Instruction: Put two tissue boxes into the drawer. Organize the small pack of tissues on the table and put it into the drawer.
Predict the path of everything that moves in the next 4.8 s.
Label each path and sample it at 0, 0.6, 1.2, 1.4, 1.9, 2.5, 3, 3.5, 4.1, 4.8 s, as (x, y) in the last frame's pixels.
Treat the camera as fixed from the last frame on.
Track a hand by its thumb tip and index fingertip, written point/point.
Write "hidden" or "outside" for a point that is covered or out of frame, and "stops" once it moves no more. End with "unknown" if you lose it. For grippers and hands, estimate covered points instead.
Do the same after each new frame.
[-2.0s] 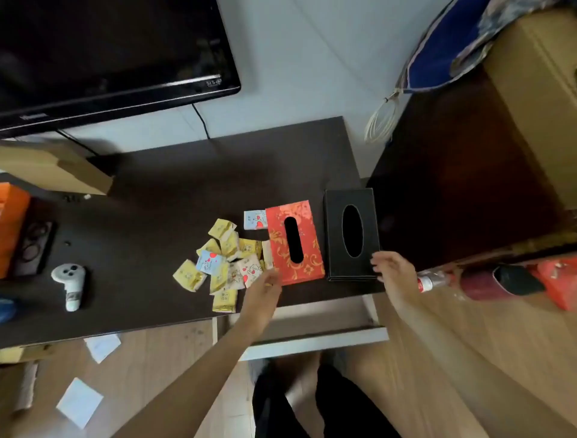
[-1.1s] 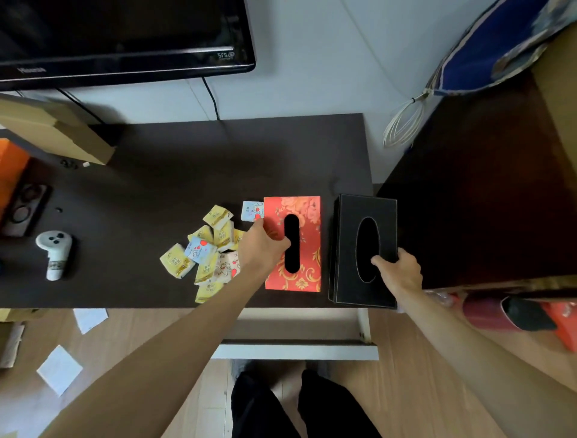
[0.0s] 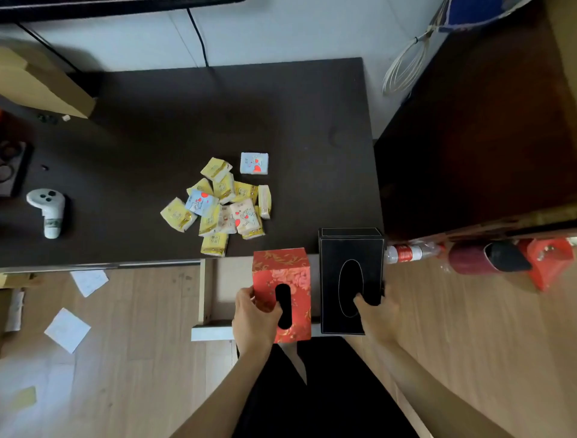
red floral tissue box: (282, 296) (267, 325) (267, 324) (267, 324) (276, 325) (294, 327) (294, 316) stops
black leather tissue box: (351, 283) (317, 313) (315, 313) (327, 312) (340, 313) (340, 317) (335, 315) stops
yellow tissue pack: (210, 220) (210, 220) (210, 220) (210, 220) (210, 220) (210, 220) (214, 220) (215, 232) (265, 262) (301, 236)
yellow tissue pack: (264, 201) (264, 201) (264, 201) (264, 201) (264, 201) (264, 201) (264, 201) (285, 199) (304, 226) (324, 220)
left hand: (284, 297)/(260, 293) (264, 322)/(247, 313) (264, 319)/(243, 311) (265, 319)/(244, 310) (276, 320)/(256, 312) (278, 312)/(272, 313) (212, 241)/(209, 220) (202, 245)/(205, 241) (260, 276)/(258, 272) (299, 248)/(294, 229)
right hand: (357, 294)/(365, 284) (323, 322)/(334, 317) (318, 302)/(322, 262) (334, 302)/(334, 262) (346, 301)/(346, 262) (333, 286)/(338, 267) (250, 227)/(246, 212) (288, 205)/(294, 198) (302, 248)/(309, 230) (316, 233)/(329, 207)

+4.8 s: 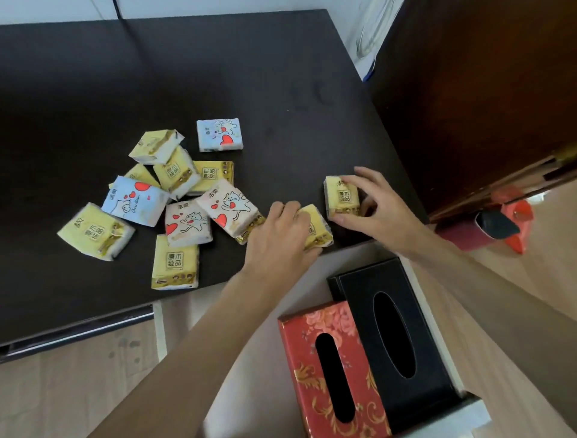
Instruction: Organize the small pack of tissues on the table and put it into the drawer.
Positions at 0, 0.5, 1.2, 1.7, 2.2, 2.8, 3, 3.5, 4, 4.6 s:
yellow tissue pack: (315, 227) (315, 235) (265, 312) (222, 319) (224, 328) (223, 344) stops
yellow tissue pack: (342, 197) (338, 209) (320, 296) (255, 309) (250, 311) (254, 318) stops
yellow tissue pack: (176, 262) (176, 262) (176, 262) (176, 262) (176, 262) (176, 262) (176, 262) (195, 265) (189, 273) (227, 363)
yellow tissue pack: (250, 230) (250, 230) (250, 230) (250, 230) (250, 230) (250, 230) (250, 230) (250, 230) (239, 230) (266, 335)
pink cat-print tissue pack: (228, 207) (228, 207) (228, 207) (228, 207) (228, 207) (228, 207) (228, 207) (267, 187) (267, 215) (266, 257)
left hand: (318, 245)/(302, 219) (324, 257)/(306, 232) (269, 337)/(263, 295) (223, 337)/(223, 298) (227, 338)/(225, 312) (231, 341)/(228, 311) (199, 327)/(198, 317) (218, 290)/(194, 258) (204, 298)/(177, 255) (238, 389)/(230, 353)
right hand: (337, 217)/(343, 178) (338, 234)/(337, 195) (315, 314)/(323, 284) (258, 330)/(250, 288) (257, 326)/(252, 302) (235, 330)/(235, 309) (240, 266)/(236, 261) (262, 205)/(278, 177) (244, 244)/(227, 214) (265, 363)/(240, 313)

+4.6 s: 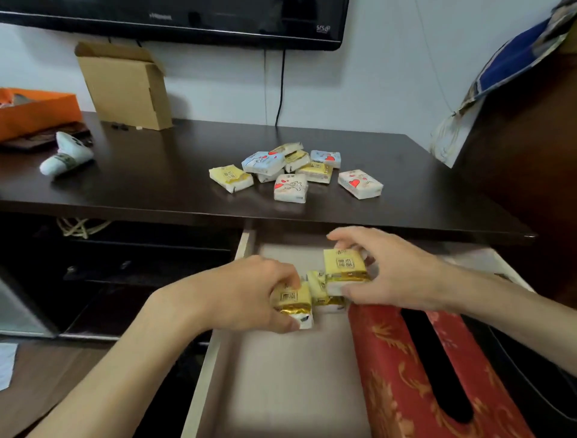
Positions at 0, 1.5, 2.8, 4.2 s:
yellow tissue pack: (293, 303) (291, 340) (296, 341) (296, 341)
yellow tissue pack: (345, 270) (335, 339) stops
yellow tissue pack: (231, 178) (231, 178) (244, 200) (306, 364)
yellow tissue pack: (316, 172) (316, 172) (319, 178) (347, 326)
left hand: (301, 324)/(300, 288) (299, 340)/(298, 298) (250, 195)/(244, 191) (314, 400)/(326, 346)
right hand: (341, 292)/(324, 236) (327, 351)/(336, 307) (325, 190)/(332, 186) (335, 367)/(339, 307)

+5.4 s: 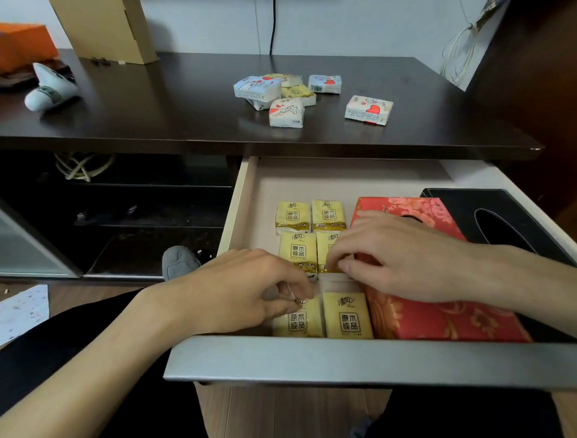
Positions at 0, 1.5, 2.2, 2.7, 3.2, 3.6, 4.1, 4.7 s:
yellow tissue pack: (293, 216) (302, 231) (296, 229) (296, 229) (296, 229) (296, 229) (296, 229) hidden
yellow tissue pack: (328, 215) (332, 229) (333, 228) (333, 228) (333, 228) (333, 228) (333, 228) hidden
pink cat-print tissue pack: (287, 112) (287, 112) (287, 112) (287, 113) (297, 115) (296, 124) (298, 149) (297, 224)
pink cat-print tissue pack: (369, 109) (369, 109) (369, 109) (369, 109) (361, 109) (327, 115) (340, 142) (335, 219)
blue cat-print tissue pack: (258, 88) (258, 88) (264, 87) (229, 108) (214, 109) stops
left hand: (301, 306)/(314, 291) (303, 227)/(300, 227) (273, 96)/(258, 74) (227, 108)/(227, 90) (298, 125)/(293, 116) (301, 132)/(297, 121) (306, 159)/(302, 132) (302, 240)/(304, 198)
right hand: (336, 259)/(327, 268) (334, 206)/(320, 219) (297, 123)/(297, 96) (298, 122)/(297, 109) (366, 122)/(365, 100) (323, 135)/(327, 112) (333, 160)/(331, 126) (337, 236)/(332, 198)

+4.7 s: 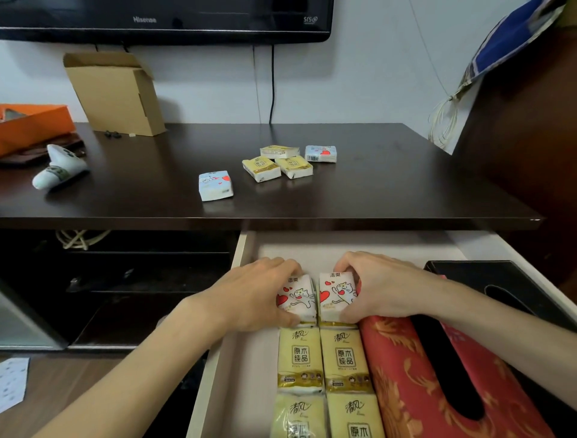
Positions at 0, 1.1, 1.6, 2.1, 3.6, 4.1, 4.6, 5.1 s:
yellow tissue pack: (261, 168) (279, 176) (284, 188) (294, 273) (298, 342) stops
yellow tissue pack: (294, 166) (299, 177) (307, 190) (350, 267) (343, 342) stops
blue cat-print tissue pack: (215, 185) (215, 185) (215, 185) (215, 185) (245, 181) (283, 178) (291, 188) (300, 276)
blue cat-print tissue pack: (321, 154) (321, 154) (321, 154) (321, 154) (321, 154) (319, 157) (323, 185) (357, 278)
left hand: (302, 322)/(304, 273) (287, 181)/(273, 173) (290, 202)/(285, 189) (309, 306)/(301, 256) (247, 190)/(251, 183) (280, 188)/(283, 172) (293, 198)/(292, 183) (302, 298)/(304, 258)
right hand: (340, 318)/(333, 273) (299, 186)/(307, 185) (301, 209)/(320, 202) (340, 300)/(342, 257) (334, 176)/(337, 159) (324, 170)/(327, 161) (319, 198)/(322, 187) (356, 316)/(350, 257)

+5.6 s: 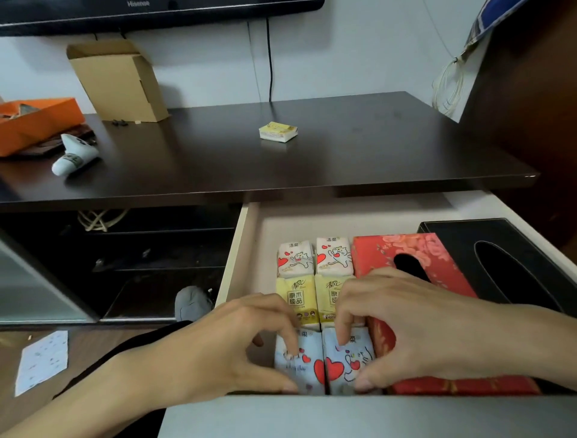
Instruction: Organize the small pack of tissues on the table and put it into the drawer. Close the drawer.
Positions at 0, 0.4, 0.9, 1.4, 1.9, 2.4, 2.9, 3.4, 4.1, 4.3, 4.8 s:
drawer with silver-edged front: (370, 417) (370, 417) (370, 417) (370, 417) (370, 417) (370, 417) (370, 417) (444, 409) (384, 248) (385, 240) (379, 235)
yellow tissue pack: (279, 132) (279, 132) (286, 131) (304, 159) (313, 186) (291, 244) (292, 257) (292, 257) hidden hidden hidden
left hand: (300, 387)/(303, 352) (302, 362)/(308, 338) (291, 140)/(285, 123) (296, 173)/(297, 162) (263, 214)/(271, 202) (236, 297)/(239, 258) (223, 299)/(238, 277) outside/(318, 400) (317, 274)/(302, 244) (304, 260)/(300, 224) (286, 288)/(244, 243)
right hand: (348, 388)/(338, 339) (333, 320)/(336, 320) (340, 159)/(339, 151) (332, 166)/(328, 145) (306, 205)/(309, 171) (286, 269)/(291, 227) (327, 269)/(322, 263) outside/(522, 390) (414, 267)/(430, 236) (446, 258)/(449, 231) (458, 273)/(520, 238)

